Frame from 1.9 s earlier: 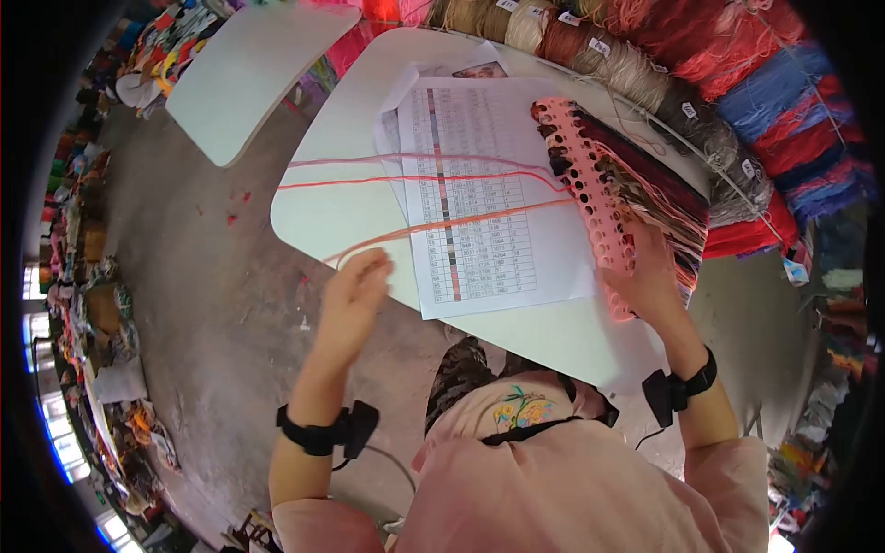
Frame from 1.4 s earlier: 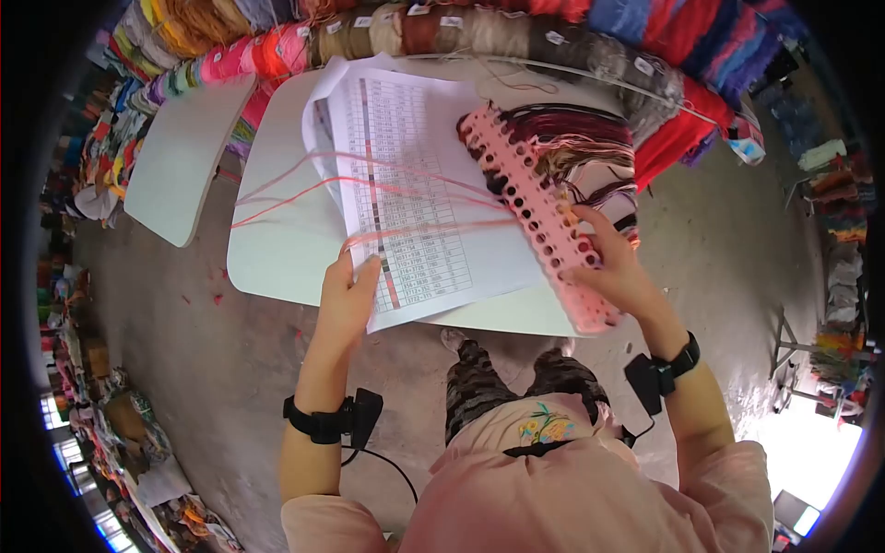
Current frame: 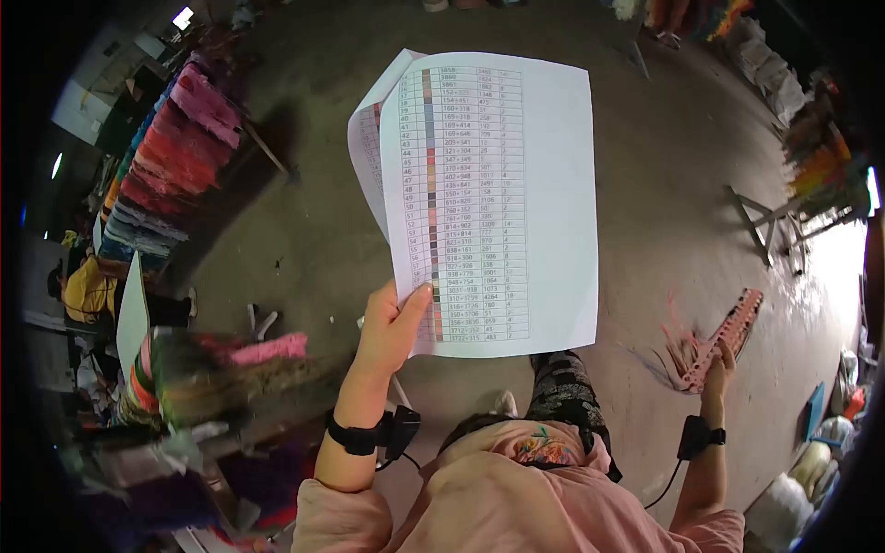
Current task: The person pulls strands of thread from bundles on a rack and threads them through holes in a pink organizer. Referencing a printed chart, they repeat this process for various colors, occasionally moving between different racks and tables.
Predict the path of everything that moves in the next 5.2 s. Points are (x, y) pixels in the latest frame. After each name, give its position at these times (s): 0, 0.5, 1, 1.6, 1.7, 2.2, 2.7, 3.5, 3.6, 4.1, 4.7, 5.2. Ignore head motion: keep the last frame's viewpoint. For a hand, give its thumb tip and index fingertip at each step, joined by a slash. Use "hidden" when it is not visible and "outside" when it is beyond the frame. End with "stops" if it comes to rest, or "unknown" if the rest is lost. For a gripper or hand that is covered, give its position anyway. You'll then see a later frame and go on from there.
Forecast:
pink thread organizer: (725, 340) (510, 39) outside (261, 5) (241, 10) (179, 55) (182, 66) stops
printed chart sheets: (487, 207) (405, 32) (302, 13) (173, 56) (170, 63) (173, 83) stops
left hand: (425, 291)/(434, 273) (366, 48)/(372, 54) (266, 27)/(266, 28) (188, 45)/(187, 47) (183, 52)/(183, 55) (183, 65)/(180, 70) (187, 63)/(185, 69) (202, 43)/(200, 46) (201, 44)/(200, 46) stops
right hand: (715, 356)/(718, 339) (523, 52)/(514, 43) outside outside outside/(248, 1) (182, 47)/(179, 50) (171, 66)/(171, 67) (167, 81)/(168, 81) (166, 81)/(167, 81) (168, 81)/(169, 82) (167, 77)/(167, 78) (146, 53)/(147, 53)

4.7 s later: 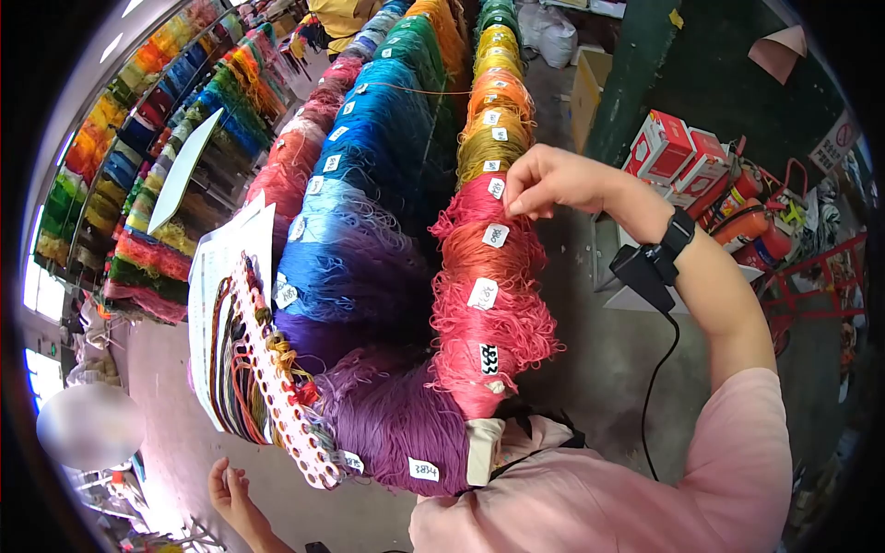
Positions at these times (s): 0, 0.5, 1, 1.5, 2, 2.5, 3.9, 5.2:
pink thread organizer: (277, 380) (277, 380) (277, 380) (285, 376) (299, 388) (300, 399) stops
rust-red thread strand: (509, 216) (626, 91) (394, 246) (238, 387) (256, 411) (247, 417) stops
left hand: (230, 472)/(225, 462) (223, 466)/(219, 455) (228, 467)/(227, 457) (296, 473)/(302, 453) (250, 422)/(261, 407) (253, 420)/(263, 419) (252, 422)/(263, 414) (252, 422)/(262, 412)

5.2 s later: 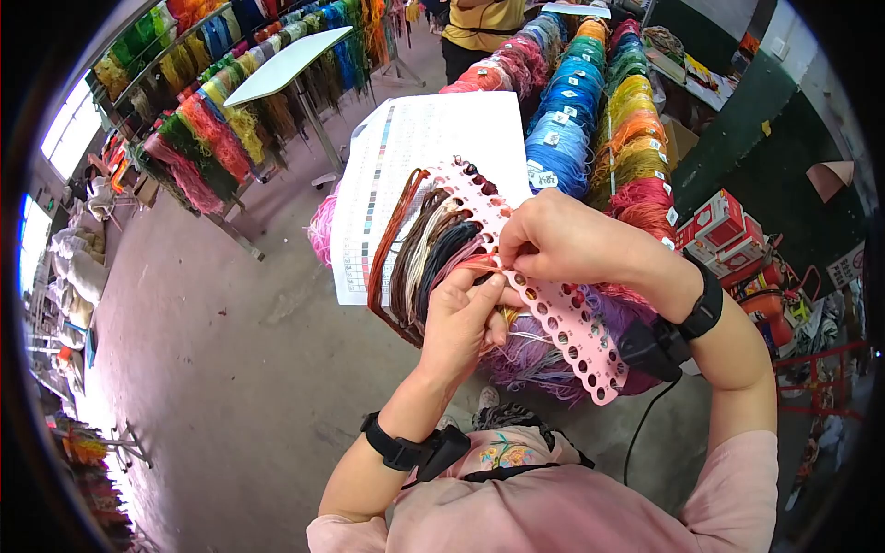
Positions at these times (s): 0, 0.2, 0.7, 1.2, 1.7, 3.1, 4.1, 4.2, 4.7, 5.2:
pink thread organizer: (527, 276) (527, 277) (526, 276) (526, 280) (523, 278) (519, 271) (498, 238) (505, 238) (627, 309) (559, 264)
rust-red thread strand: (489, 265) (489, 266) (489, 265) (484, 265) (477, 264) (449, 318) hidden hidden hidden hidden
left hand: (496, 275)/(504, 269) (496, 275)/(505, 266) (496, 276)/(503, 266) (489, 273)/(506, 277) (489, 272)/(510, 276) (381, 340)/(391, 371) (347, 321)/(353, 301) (335, 316)/(336, 295) (348, 333)/(356, 318) (359, 325)/(368, 304)
right hand: (522, 259)/(514, 255) (532, 261)/(519, 258) (526, 254)/(507, 239) (513, 269)/(503, 246) (512, 284)/(500, 251) (522, 313)/(516, 286) (533, 323)/(530, 250) (544, 345)/(546, 270) (604, 437)/(654, 372) (554, 358)/(587, 300)

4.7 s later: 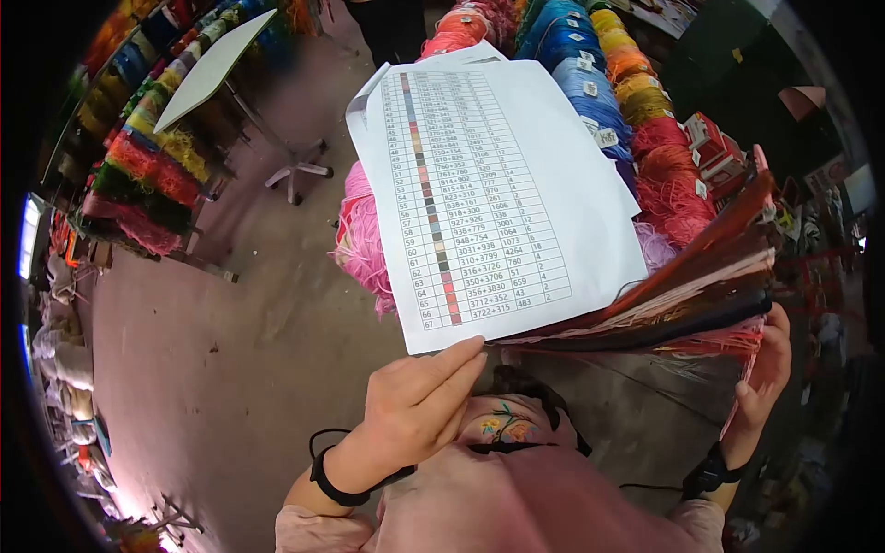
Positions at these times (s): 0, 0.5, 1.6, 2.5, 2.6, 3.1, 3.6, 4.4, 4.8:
pink thread organizer: (758, 283) (689, 238) (627, 219) (626, 219) (629, 226) (636, 237) stops
salmon-pink thread strand: hidden hidden hidden hidden hidden hidden (440, 16) outside hidden
left hand: (462, 376)/(479, 359) (464, 359)/(479, 334) (429, 369)/(439, 347) (333, 62)/(336, 65) (368, 36)/(371, 38) (455, 18)/(452, 22) (444, 7)/(443, 15) outside unknown
right hand: (743, 390)/(762, 325) (703, 337)/(713, 274) (650, 304)/(658, 239) (649, 270)/(666, 219) (652, 269)/(676, 220) (576, 351)/(648, 325) (498, 178)/(568, 133) outside unknown

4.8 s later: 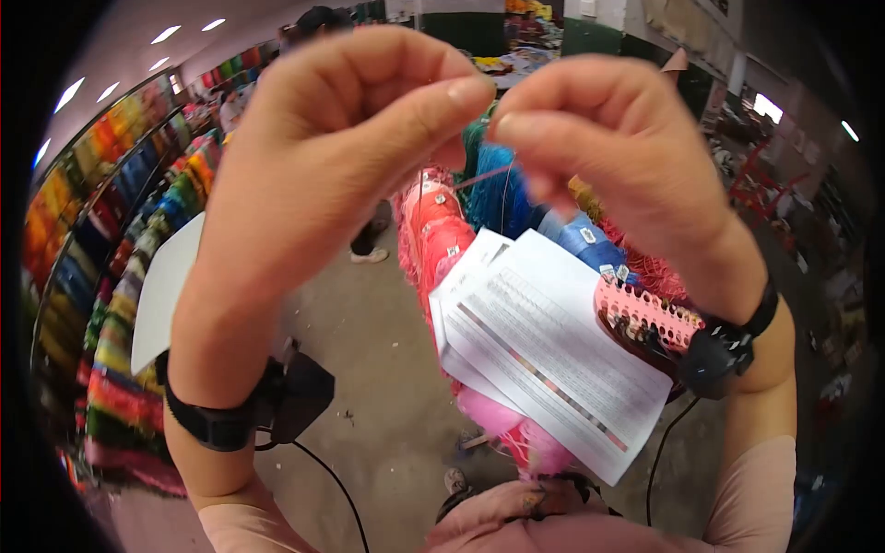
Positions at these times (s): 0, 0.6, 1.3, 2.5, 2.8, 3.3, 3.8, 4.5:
pink thread organizer: (653, 314) (653, 314) (668, 331) (676, 335) (681, 333) (681, 335) (671, 330) (671, 321)
salmon-pink thread strand: (477, 174) (831, 240) (723, 299) (692, 343) (693, 343) (691, 346) (712, 365) (582, 457)
left hand: (478, 75)/(486, 91) (803, 267)/(789, 264) (728, 374)/(716, 358) (690, 349)/(697, 347) (690, 349)/(699, 350) (694, 348)/(700, 349) (720, 374)/(723, 359) outside

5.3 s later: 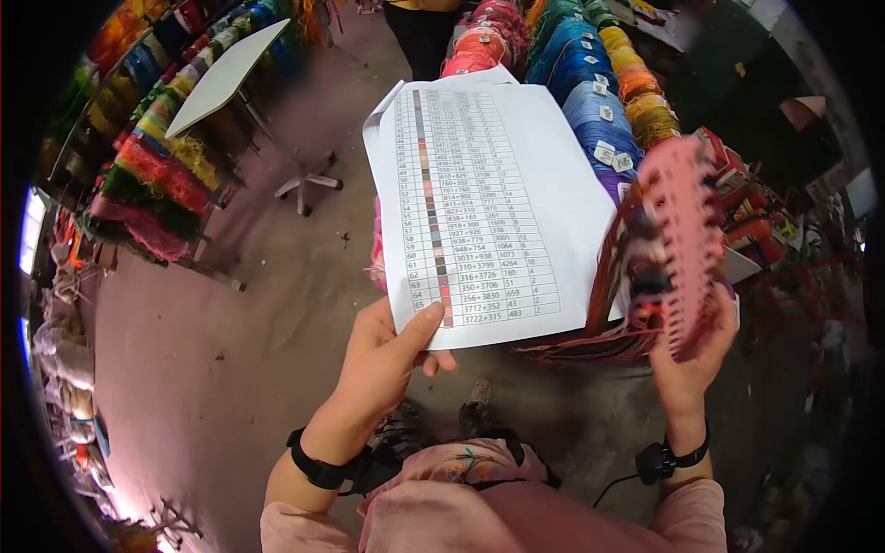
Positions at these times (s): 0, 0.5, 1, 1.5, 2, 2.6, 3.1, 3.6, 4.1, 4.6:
pink thread organizer: (687, 249) (190, 285) (149, 183) (154, 90) (204, 91) (174, 117) (174, 117) hidden hidden hidden
printed chart sheets: (491, 214) (202, 242) (147, 182) (194, 79) (179, 112) (179, 112) (179, 112) hidden hidden hidden
left hand: (438, 305)/(453, 307) (158, 300)/(174, 301) (127, 213)/(131, 203) (172, 111)/(173, 119) (140, 193)/(147, 195) (92, 335)/(94, 334) (77, 272)/(78, 271) (65, 169)/(67, 168) (85, 120)/(87, 117) (87, 119)/(89, 116)
right hand: (665, 331)/(718, 286) (212, 399)/(269, 313) (140, 219)/(162, 176) (150, 103)/(161, 86) (210, 99)/(217, 90) (63, 215)/(62, 205) (63, 215)/(62, 198) (66, 208)/(65, 199) (62, 203)/(63, 197) (61, 222)/(58, 220)

